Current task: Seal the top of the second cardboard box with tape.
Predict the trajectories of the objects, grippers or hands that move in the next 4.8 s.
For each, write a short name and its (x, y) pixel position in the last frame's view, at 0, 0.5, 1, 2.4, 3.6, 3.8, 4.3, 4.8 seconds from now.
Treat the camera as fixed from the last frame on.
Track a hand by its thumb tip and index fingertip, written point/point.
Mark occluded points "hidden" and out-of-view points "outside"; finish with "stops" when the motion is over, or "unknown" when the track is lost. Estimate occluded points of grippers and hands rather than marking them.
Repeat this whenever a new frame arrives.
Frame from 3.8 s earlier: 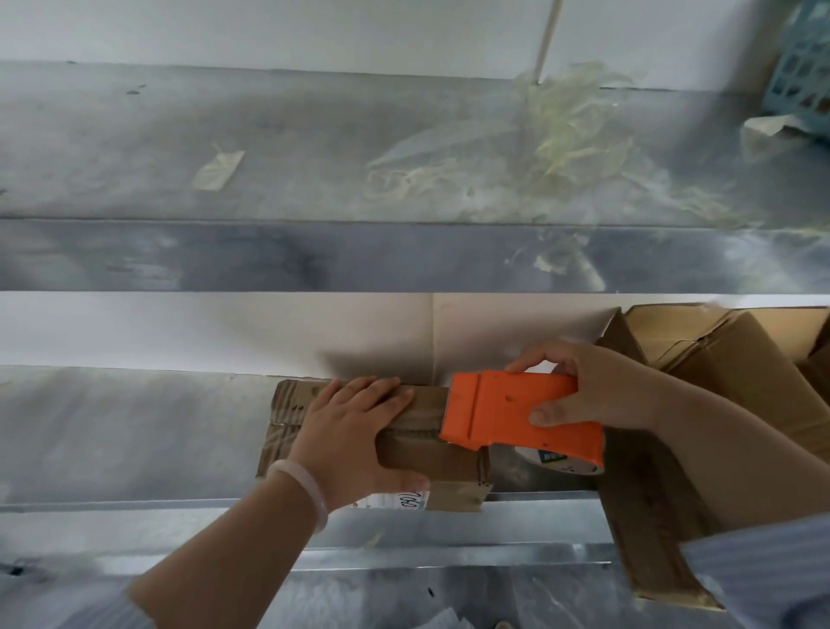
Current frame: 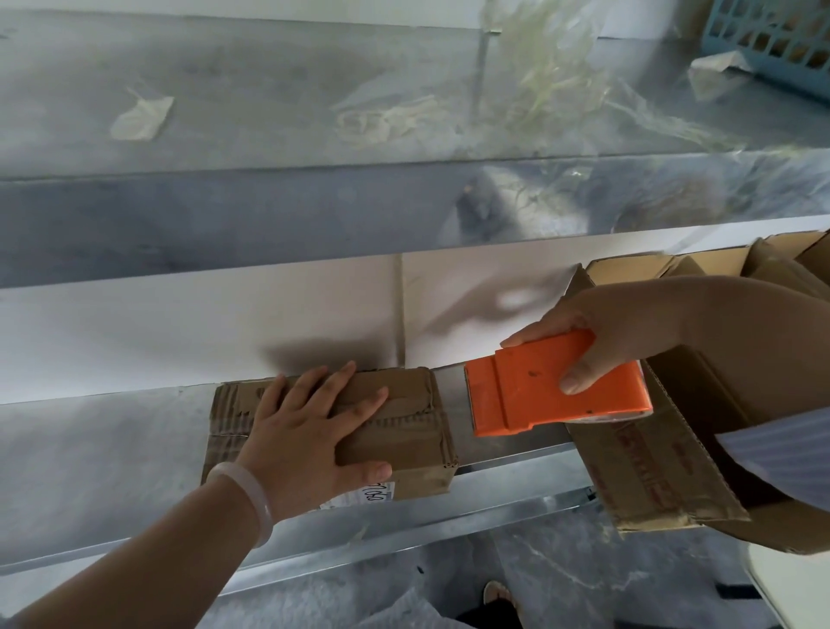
orange tape dispenser with tape roll: hidden hidden (538, 401) (487, 397) stops
left hand: (388, 461)/(385, 387) (388, 461)/(384, 385) (387, 461)/(385, 384) (388, 460)/(373, 393) (223, 398)/(200, 360) (314, 450)/(322, 420) (303, 457)/(298, 419) (316, 483)/(318, 433)

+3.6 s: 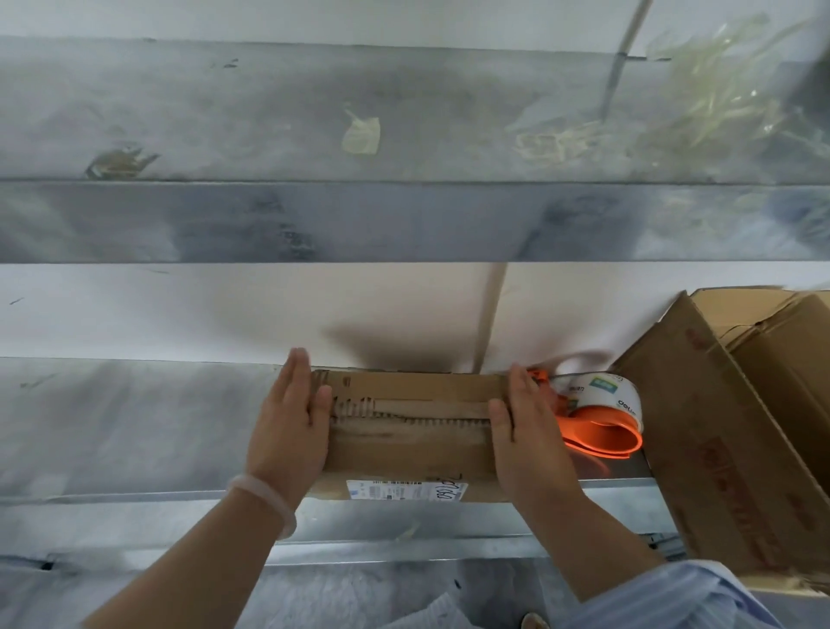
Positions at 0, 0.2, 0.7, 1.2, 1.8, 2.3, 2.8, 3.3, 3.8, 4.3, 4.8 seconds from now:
small brown cardboard box: (410, 434) (410, 430) (409, 430) (411, 427) (413, 428) (407, 424) (405, 425) (393, 451) (384, 463) (428, 440) (432, 444)
left hand: (323, 379)/(305, 343) (400, 439)/(404, 413) (389, 444)/(382, 409) (399, 470)/(401, 424) (376, 440)/(366, 414) (368, 396)/(299, 357) (312, 393)/(306, 369) (310, 444)/(309, 428) (364, 551)/(356, 445) (430, 531)/(393, 433) (399, 470)/(385, 410)
right hand: (495, 395)/(508, 360) (435, 455)/(433, 415) (442, 471)/(438, 422) (445, 484)/(427, 424) (466, 445)/(467, 412) (466, 395)/(511, 358) (502, 389)/(502, 363) (471, 422)/(488, 389) (440, 412)/(446, 376) (567, 409)/(581, 347) (575, 450)/(583, 387)

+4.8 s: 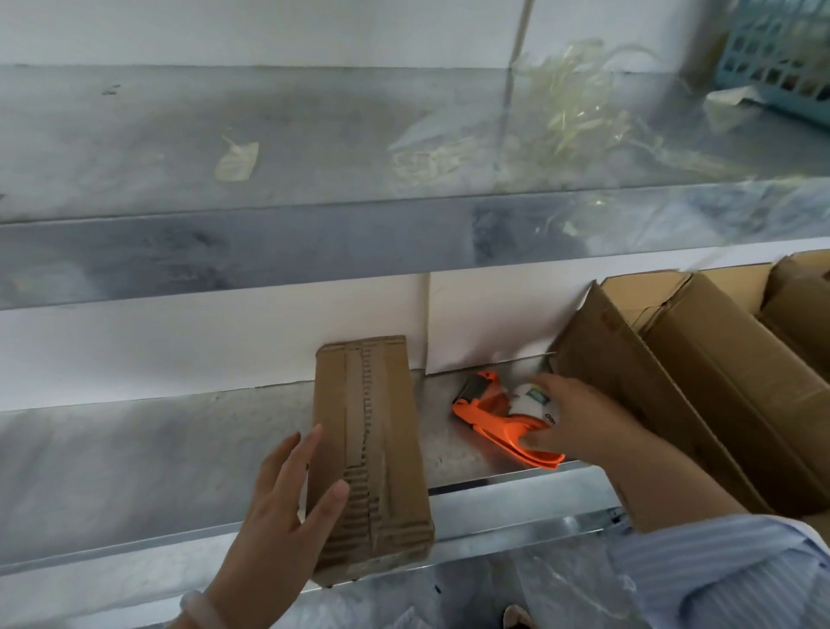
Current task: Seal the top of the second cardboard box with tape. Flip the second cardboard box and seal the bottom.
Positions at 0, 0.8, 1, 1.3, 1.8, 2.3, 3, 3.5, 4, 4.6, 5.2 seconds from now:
orange tape dispenser with tape roll: (508, 418) (544, 413) (556, 420) (566, 448) (550, 421) (550, 478) (431, 573) hidden hidden hidden outside
left hand: (340, 487)/(327, 428) (500, 405)/(514, 410) (513, 398)/(519, 395) (491, 399)/(507, 390) (464, 388)/(491, 393) (446, 356)/(474, 361) (394, 360)/(408, 383) (380, 415)/(387, 411) (388, 486)/(395, 491) (273, 527)/(286, 535) (266, 525)/(279, 531)
right hand: (520, 441)/(524, 380) (493, 461)/(519, 391) (488, 466)/(504, 397) (503, 461)/(493, 397) (554, 409)/(528, 386) (549, 453)/(504, 367) (510, 487)/(471, 395) (524, 546)/(482, 439) outside/(532, 577) outside/(563, 588) (581, 578)/(527, 540)

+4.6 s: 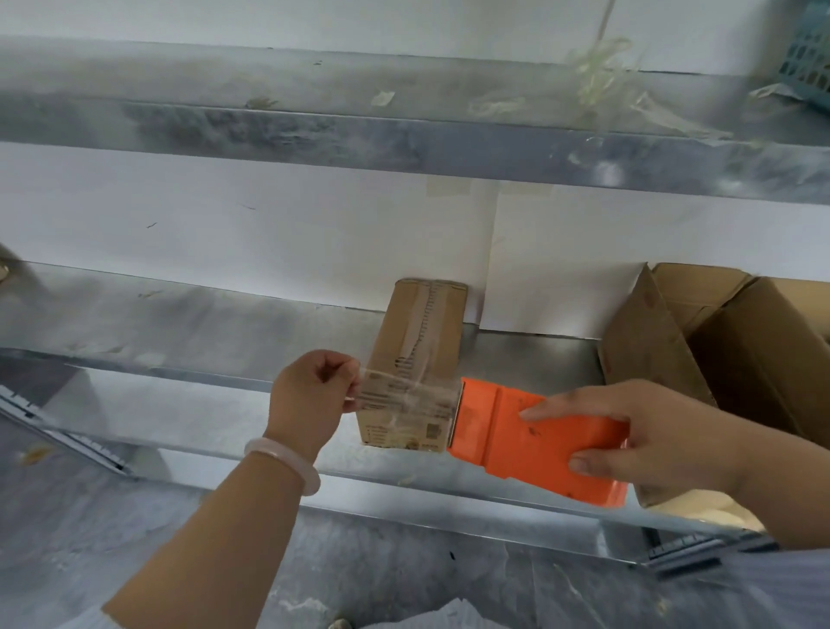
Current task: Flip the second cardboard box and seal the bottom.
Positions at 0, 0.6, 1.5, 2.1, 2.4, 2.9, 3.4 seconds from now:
orange tape dispenser with tape roll: (538, 441) (537, 437) (522, 431) (541, 436) (536, 432) (531, 426) (564, 434)
left hand: (345, 364)/(353, 368) (338, 376)/(346, 380) (415, 365)/(419, 327) (447, 432)/(448, 375) (437, 430)/(440, 375) (438, 409)/(439, 369) (438, 406)/(438, 372)
right hand: (564, 466)/(526, 415) (553, 454)/(517, 411) (534, 444)/(502, 407) (555, 449)/(524, 412) (551, 447)/(518, 408) (540, 449)/(513, 402) (560, 450)/(532, 410)

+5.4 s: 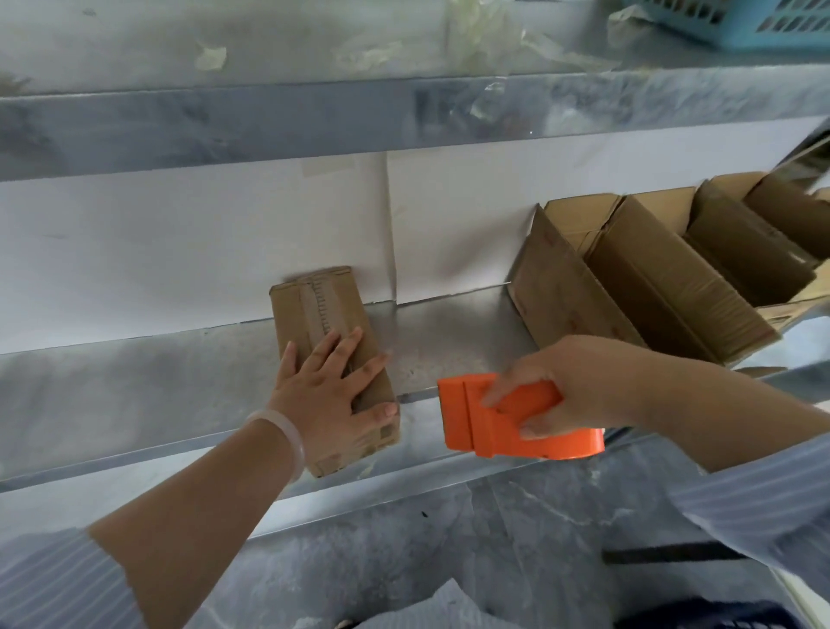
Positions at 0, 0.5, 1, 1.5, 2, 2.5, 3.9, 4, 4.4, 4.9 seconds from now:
orange tape dispenser with tape roll: hidden (478, 422) (433, 441) (455, 416) (430, 437) (430, 436) (488, 402) (488, 374) (463, 325) (447, 345)

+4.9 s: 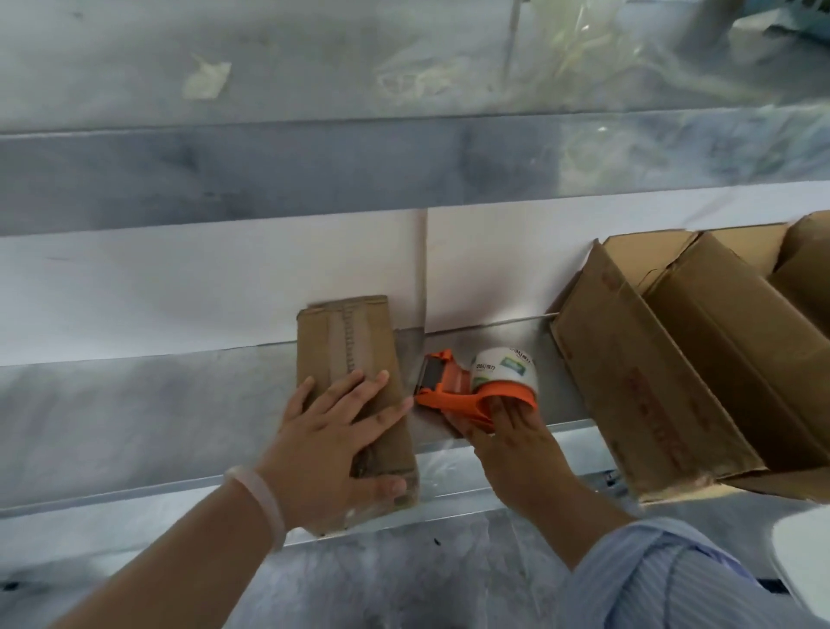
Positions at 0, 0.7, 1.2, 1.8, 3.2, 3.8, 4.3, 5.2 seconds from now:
left hand: (412, 476)/(415, 394) (406, 482)/(414, 393) (405, 484)/(410, 392) (362, 498)/(353, 452) (286, 461)/(284, 421) (313, 497)/(280, 422) (296, 473)/(287, 423) (351, 500)/(298, 406)
right hand: (497, 462)/(459, 411) (443, 445)/(448, 462) (421, 449)/(422, 452) (380, 485)/(374, 443) (401, 439)/(396, 407) (373, 479)/(401, 406) (388, 469)/(400, 406) (355, 487)/(398, 389)

